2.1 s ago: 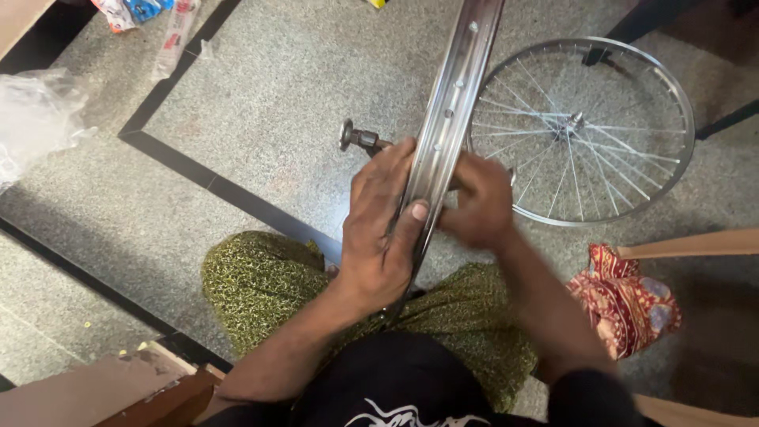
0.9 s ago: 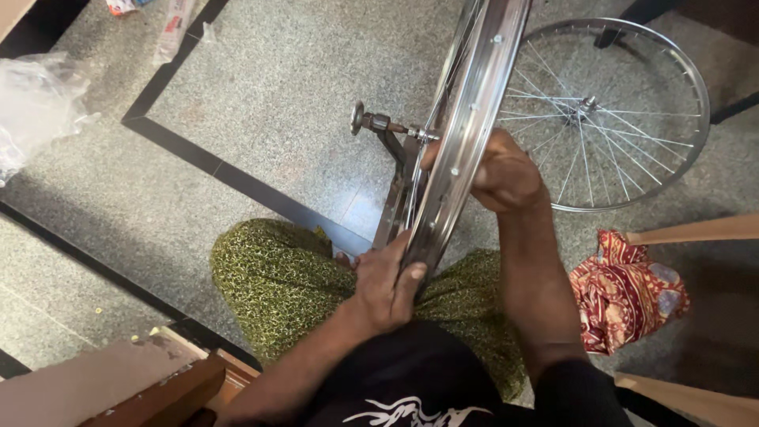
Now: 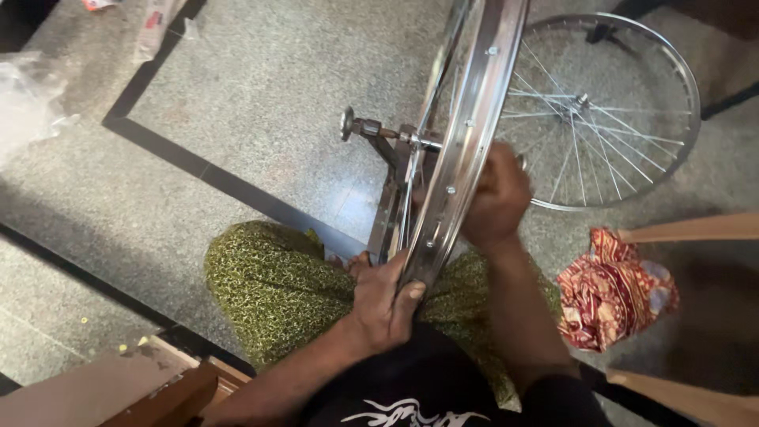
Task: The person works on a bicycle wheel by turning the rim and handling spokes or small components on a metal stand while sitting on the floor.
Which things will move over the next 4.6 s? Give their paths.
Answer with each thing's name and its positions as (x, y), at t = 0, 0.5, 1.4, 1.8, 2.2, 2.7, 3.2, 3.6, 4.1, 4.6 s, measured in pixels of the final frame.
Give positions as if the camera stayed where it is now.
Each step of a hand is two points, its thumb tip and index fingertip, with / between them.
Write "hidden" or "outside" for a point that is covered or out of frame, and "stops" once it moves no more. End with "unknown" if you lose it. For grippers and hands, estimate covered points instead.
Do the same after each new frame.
chrome spoked bicycle wheel: (460, 142) (466, 146) (463, 163) (462, 157) (463, 169) (469, 161) (466, 154) (464, 162) (468, 166) (458, 193)
left hand: (417, 278)/(411, 246) (418, 277)/(414, 243) (430, 233)/(428, 193) (437, 261)/(430, 228) (438, 233)/(424, 183) (444, 221)/(429, 172) (438, 233)/(422, 190) (443, 224)/(435, 172) (446, 232)/(444, 174) (481, 149)/(484, 119)
right hand: (436, 172)/(462, 147) (434, 159)/(461, 153) (472, 125)/(473, 105) (451, 204)/(456, 194) (444, 215)/(442, 186) (454, 220)/(459, 215) (444, 233)/(431, 200) (438, 210)/(454, 214) (418, 205)/(420, 191) (500, 214)/(507, 212)

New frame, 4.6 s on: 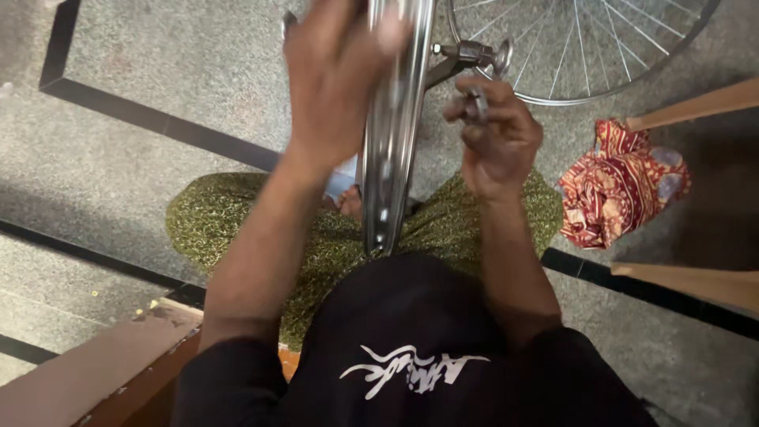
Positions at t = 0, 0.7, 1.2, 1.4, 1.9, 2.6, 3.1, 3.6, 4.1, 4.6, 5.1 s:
chrome spoked bicycle wheel: (396, 101) (386, 103) (387, 124) (380, 131) (382, 136) (390, 133) (391, 134) (384, 142) (368, 153) (369, 162) (350, 156)
small round metal spoke wrench: (477, 104) (436, 185) (417, 164) (411, 165) (412, 165) (414, 165) (415, 165) (416, 164) (411, 175) (404, 188) (396, 205)
left hand: (408, 28)/outside (356, 234)/(361, 219) (370, 255)/(372, 230) (374, 256)/(372, 226) (373, 256)/(372, 230) (355, 250)/(348, 226) (386, 233)/(373, 227) (377, 237)/(373, 221) (363, 198)/(373, 200) (343, 203)/(367, 202) (364, 214)/(379, 197)
right hand: (470, 122)/(477, 118) (436, 179)/(433, 171) (405, 165)/(407, 159) (403, 173)/(406, 163) (404, 171)/(403, 165) (405, 169)/(403, 162) (407, 170)/(405, 166) (407, 167)/(406, 162) (394, 192)/(391, 183) (388, 200)/(384, 199) (388, 213)/(387, 205)

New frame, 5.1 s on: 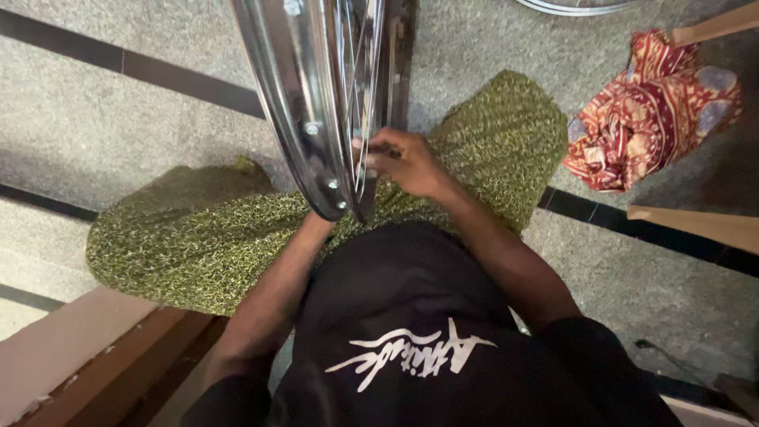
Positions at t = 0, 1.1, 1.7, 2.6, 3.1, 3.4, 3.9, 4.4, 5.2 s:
chrome spoked bicycle wheel: (320, 90) (331, 113) (329, 111) (342, 91) (366, 88) (359, 82) (342, 79) (329, 85) (336, 99)
small round metal spoke wrench: (377, 151) (376, 148) (375, 166) hidden hidden hidden hidden (380, 157) (378, 155)
left hand: (342, 162)/(359, 141) (349, 158)/(374, 146) (363, 162)/(372, 152) (383, 160)/(380, 139) (363, 163)/(354, 166) (359, 151)/(360, 141) (362, 178)/(366, 164) (375, 140)/(380, 128) (351, 129)/(375, 140)
right hand: (367, 160)/(367, 151) (375, 145)/(372, 129) (378, 152)/(369, 149) (385, 167)/(387, 171) (381, 182)/(367, 164) (379, 192)/(376, 170) (376, 201)/(373, 184) (375, 157)/(376, 148) (376, 145)/(372, 143)

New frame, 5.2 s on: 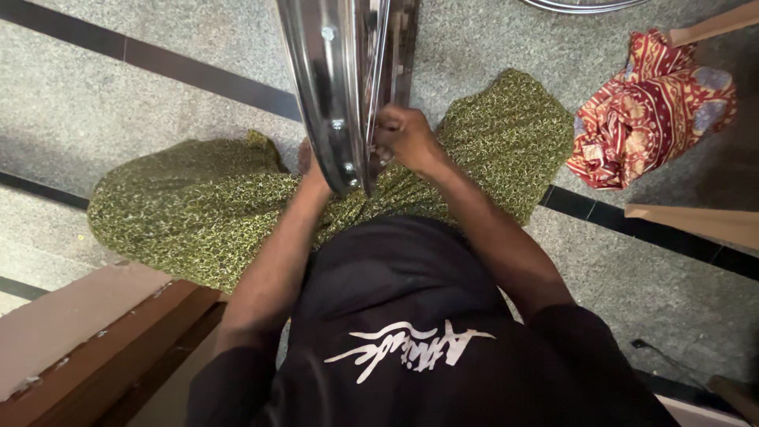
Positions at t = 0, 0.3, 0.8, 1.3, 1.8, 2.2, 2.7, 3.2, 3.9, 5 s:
chrome spoked bicycle wheel: (337, 81) (347, 79) (337, 65) (343, 58) (349, 50) (340, 38) (355, 54) (342, 49) (334, 69) (335, 71)
small round metal spoke wrench: (377, 140) (383, 144) hidden hidden hidden hidden hidden (417, 80) (430, 123) (425, 129)
left hand: (352, 111)/(374, 123) (361, 135)/(363, 142) (334, 163)/(353, 152) (359, 129)/(347, 137) (362, 142)/(361, 139) (329, 158)/(357, 132) (354, 121)/(350, 129) outside (349, 95)/(356, 98) (354, 88)/(362, 95)
right hand: (375, 130)/(371, 128) (382, 144)/(377, 142) (343, 202)/(357, 189) (380, 176)/(386, 180) (372, 190)/(379, 187) (362, 201)/(372, 199) (380, 148)/(375, 131) (418, 84)/(413, 62) (435, 119)/(428, 108) (427, 133)/(424, 118)

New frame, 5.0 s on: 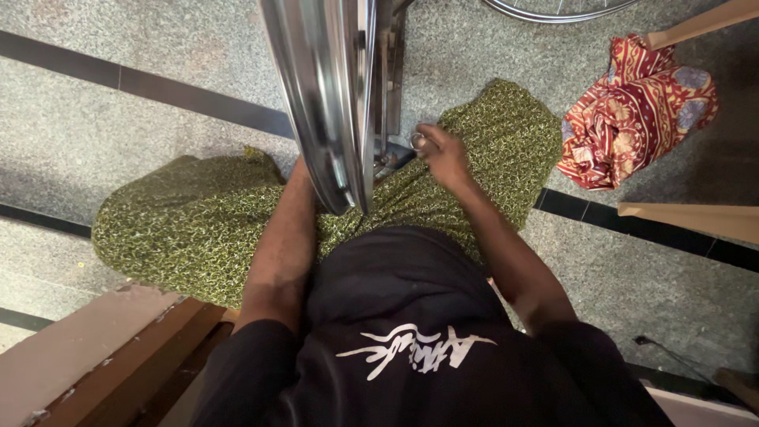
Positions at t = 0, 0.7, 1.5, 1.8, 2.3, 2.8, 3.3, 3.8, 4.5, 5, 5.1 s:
chrome spoked bicycle wheel: (328, 90) (329, 89) (328, 92) (324, 94) (324, 97) (323, 101) (342, 103) (343, 95) (349, 95) (328, 51) (319, 40)
small round metal spoke wrench: (419, 141) (393, 164) (379, 172) (378, 172) (377, 198) (386, 132) hidden hidden hidden hidden hidden
left hand: (348, 105)/(356, 111) (349, 102)/(358, 111) (346, 95)/(357, 105) (342, 92)/(355, 101) (339, 92)/(356, 100) (338, 118)/(366, 126) (340, 148)/(352, 151) (367, 183)/(359, 156) (366, 164)/(357, 160) (284, 172)/(291, 129) (270, 159)/(265, 101)
right hand: (421, 145)/(417, 131) (404, 174)/(394, 162) (368, 204)/(376, 185) (377, 191)/(375, 178) (354, 226)/(364, 208) (388, 126)/(388, 108) (370, 158)/(369, 153) (366, 176)/(356, 170) (382, 162)/(382, 159) (361, 141)/(332, 107) (362, 129)/(328, 65)

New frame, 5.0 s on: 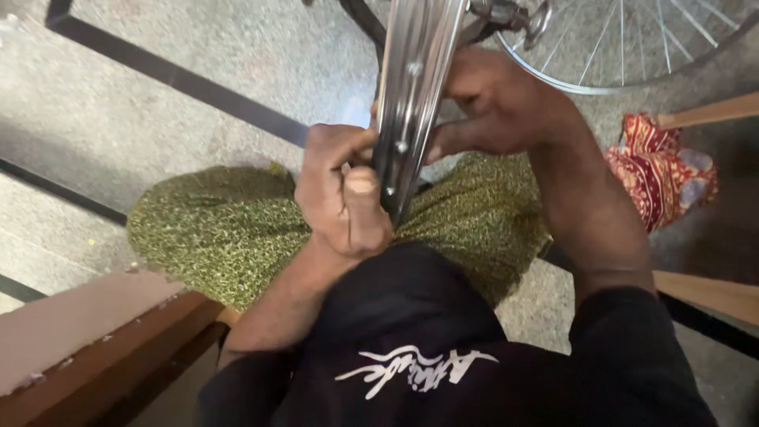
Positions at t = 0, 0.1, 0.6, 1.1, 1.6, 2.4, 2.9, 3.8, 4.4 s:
chrome spoked bicycle wheel: (412, 85) (413, 76) (418, 38) (420, 28) (421, 36) (420, 20) outside (427, 23) (411, 52)
left hand: (362, 175)/(368, 142) (363, 161)/(362, 115) (409, 90)/(394, 9) (414, 66)/outside (404, 110)/(397, 63) (404, 91)/(385, 10) (408, 79)/(388, 1) (417, 46)/outside (405, 99)/(392, 28)
right hand: (421, 162)/(397, 130) (428, 151)/(405, 96) (402, 92)/(422, 63) (420, 72)/(426, 25) outside (436, 95)/(396, 74) (391, 95)/(415, 66) (398, 61)/(393, 38) (420, 69)/(428, 58)

